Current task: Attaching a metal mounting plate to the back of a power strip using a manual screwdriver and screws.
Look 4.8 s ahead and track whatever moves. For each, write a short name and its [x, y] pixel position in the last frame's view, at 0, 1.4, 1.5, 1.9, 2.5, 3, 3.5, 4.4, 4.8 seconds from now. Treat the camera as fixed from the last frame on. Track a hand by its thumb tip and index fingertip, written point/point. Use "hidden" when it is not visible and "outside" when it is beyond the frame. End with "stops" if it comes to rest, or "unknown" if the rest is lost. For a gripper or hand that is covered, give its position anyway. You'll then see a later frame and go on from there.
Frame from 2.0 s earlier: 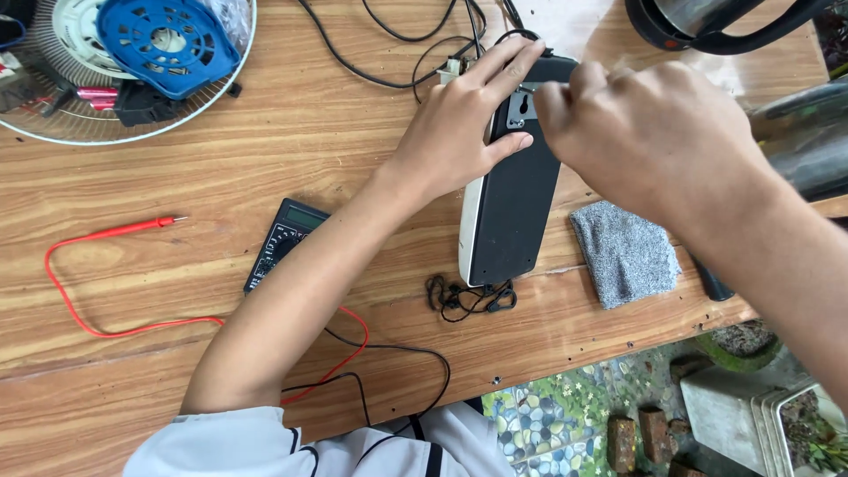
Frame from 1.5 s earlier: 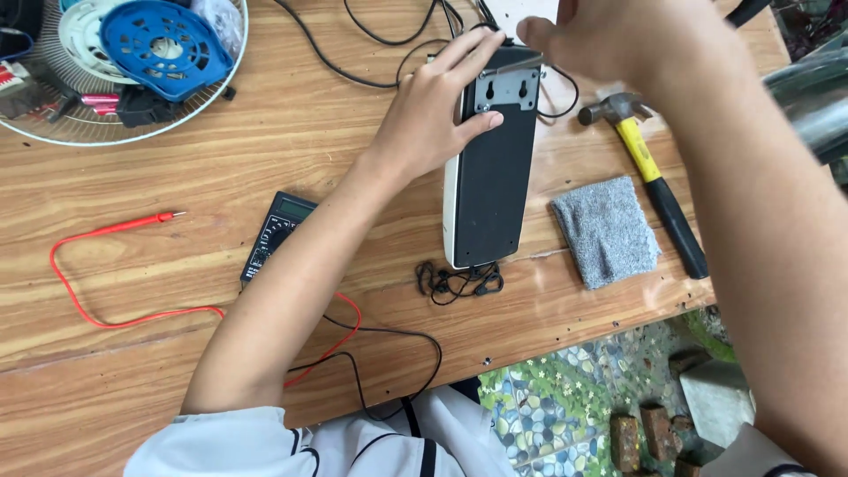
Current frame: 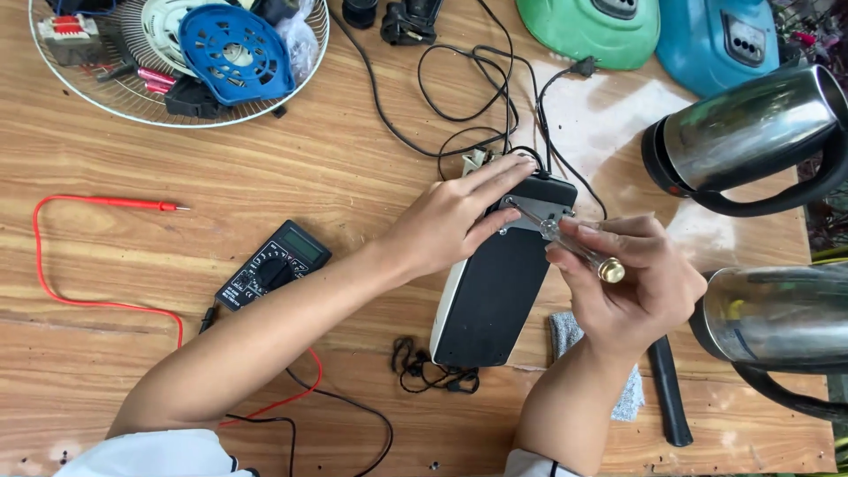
clear-handled screwdriver with brass cap: [567, 240] [633, 237] [637, 236] [631, 243] stops
black and white power strip with metal plate: [498, 276] [518, 278] [519, 278] [518, 268] [518, 263] [513, 265] stops
left hand: [518, 218]/[532, 164] [586, 232]/[578, 214] [585, 232]/[578, 215] [588, 229]/[577, 213] [589, 226]/[581, 210] [591, 231]/[588, 212] [591, 228]/[577, 213] stops
right hand: [548, 246]/[590, 241] [638, 230]/[639, 227] [671, 279]/[647, 220] [634, 257]/[631, 241] [654, 247]/[651, 226] [657, 242]/[677, 239] [659, 281]/[654, 253] [680, 283]/[655, 251] [670, 276]/[669, 249]

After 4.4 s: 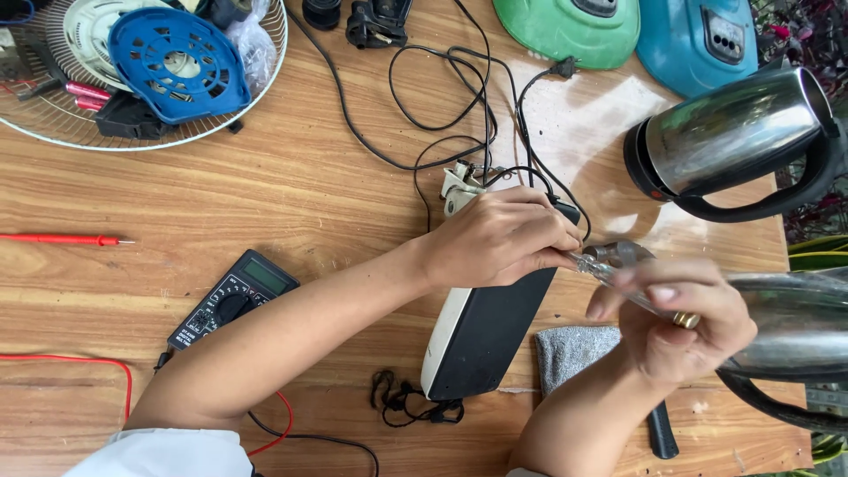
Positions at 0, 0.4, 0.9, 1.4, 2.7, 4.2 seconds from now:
right hand: [679, 334]/[650, 294] [667, 323]/[663, 285] [639, 292]/[676, 285] [590, 290]/[628, 267] [603, 297]/[633, 278] [643, 287]/[646, 267]

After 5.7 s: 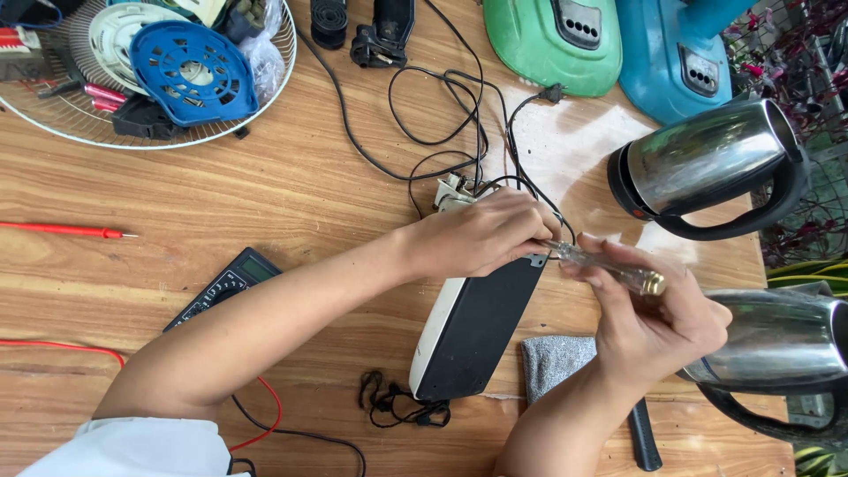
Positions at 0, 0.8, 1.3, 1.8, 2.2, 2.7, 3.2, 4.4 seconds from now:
right hand: [590, 251]/[612, 249] [575, 270]/[618, 268] [609, 270]/[619, 241] [585, 275]/[599, 264] [583, 263]/[608, 256] [576, 255]/[616, 254] [575, 256]/[613, 260] [606, 290]/[599, 272]

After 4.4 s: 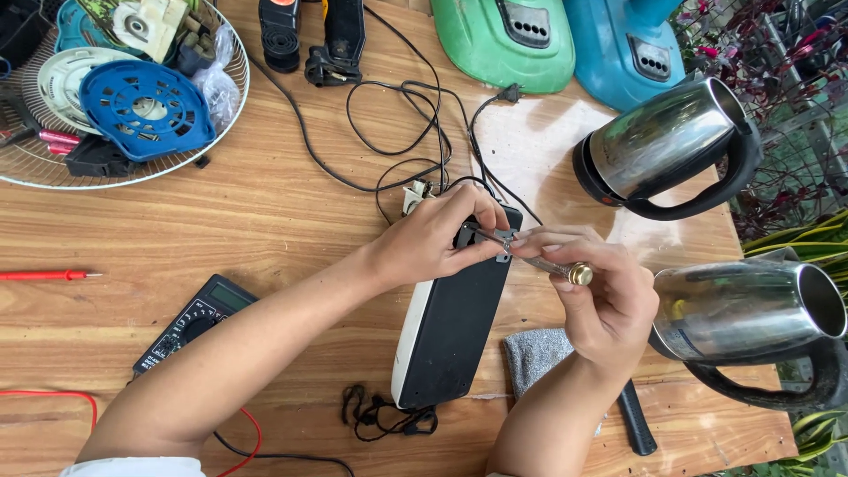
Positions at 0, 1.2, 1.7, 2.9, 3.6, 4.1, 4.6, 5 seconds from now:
clear-handled screwdriver with brass cap: [530, 254] [518, 262] [495, 256] [509, 250] [500, 254] [497, 256] [492, 251] [535, 250]
left hand: [504, 243]/[485, 228] [485, 269]/[462, 193] [481, 258]/[469, 197] [489, 263]/[484, 207] stops
right hand: [550, 275]/[544, 258] [549, 282]/[534, 266] [516, 257]/[544, 273] [522, 264]/[559, 264] [498, 253]/[542, 310] [535, 271]/[537, 282] [527, 273]/[535, 250] [508, 261]/[545, 240]

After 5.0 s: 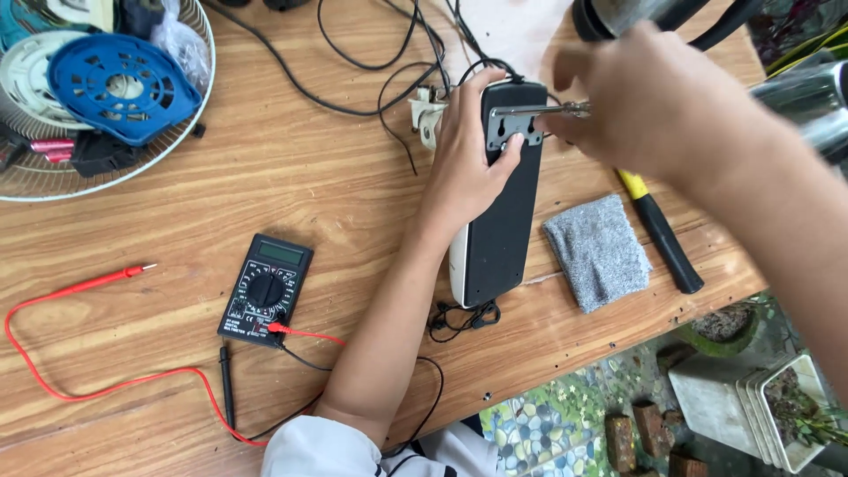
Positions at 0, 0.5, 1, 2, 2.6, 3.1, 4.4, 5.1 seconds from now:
clear-handled screwdriver with brass cap: [567, 109] [513, 119] [548, 114] [618, 103] [597, 111] [580, 111] [554, 110] [561, 109]
right hand: [543, 127]/[574, 96] [545, 132]/[572, 143] [556, 126]/[581, 132] [625, 104]/[632, 100] [602, 117]/[631, 126] [589, 106]/[637, 144] [610, 111]/[606, 109] [591, 125]/[602, 131]

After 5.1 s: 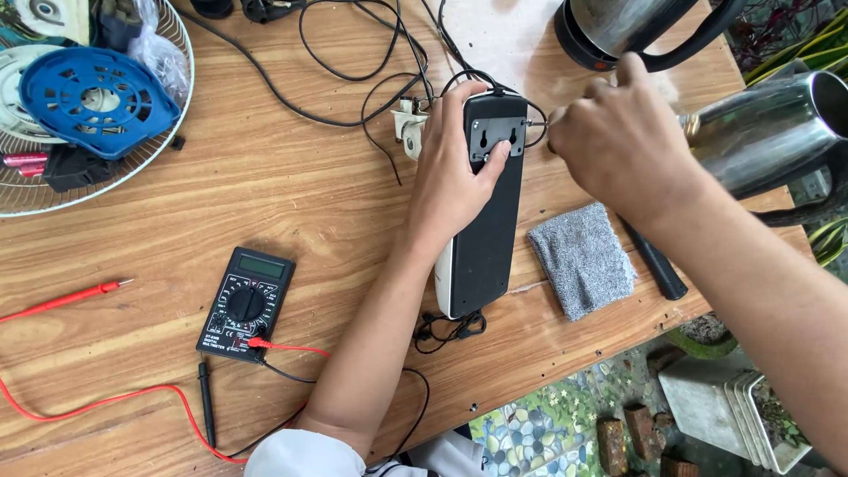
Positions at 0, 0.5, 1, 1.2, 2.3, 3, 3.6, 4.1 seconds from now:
right hand: [574, 139]/[585, 145] [577, 132]/[569, 128] [598, 126]/[592, 157] [588, 125]/[572, 126] [568, 133]/[567, 115] [581, 129]/[577, 123] [581, 136]/[574, 133] [575, 135]/[588, 124]

